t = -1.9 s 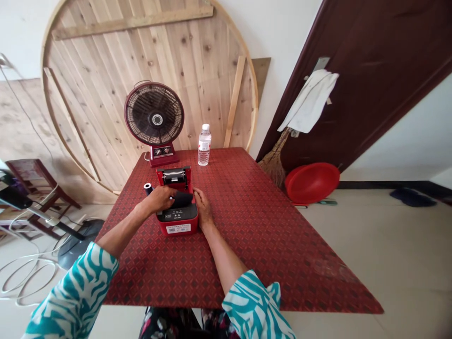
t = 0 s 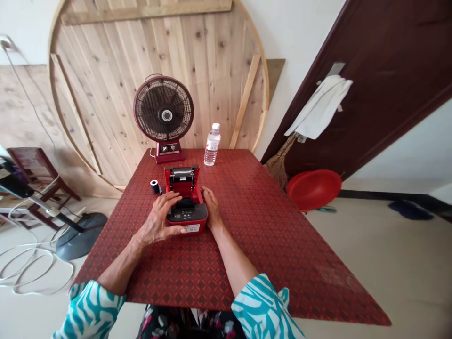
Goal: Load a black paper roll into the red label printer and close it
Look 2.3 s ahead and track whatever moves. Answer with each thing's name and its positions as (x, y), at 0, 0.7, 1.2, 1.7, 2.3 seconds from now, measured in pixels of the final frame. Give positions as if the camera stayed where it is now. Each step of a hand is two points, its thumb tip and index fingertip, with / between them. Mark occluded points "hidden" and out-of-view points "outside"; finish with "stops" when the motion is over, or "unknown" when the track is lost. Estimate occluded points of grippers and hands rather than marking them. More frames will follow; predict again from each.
left hand: (183, 229)/(180, 199) (185, 224)/(177, 196) (187, 215)/(183, 206) (185, 218)/(177, 201) (181, 222)/(174, 200)
right hand: (205, 190)/(199, 187) (206, 171)/(194, 174) (204, 171)/(196, 171) (209, 184)/(199, 190) (208, 189)/(198, 195)

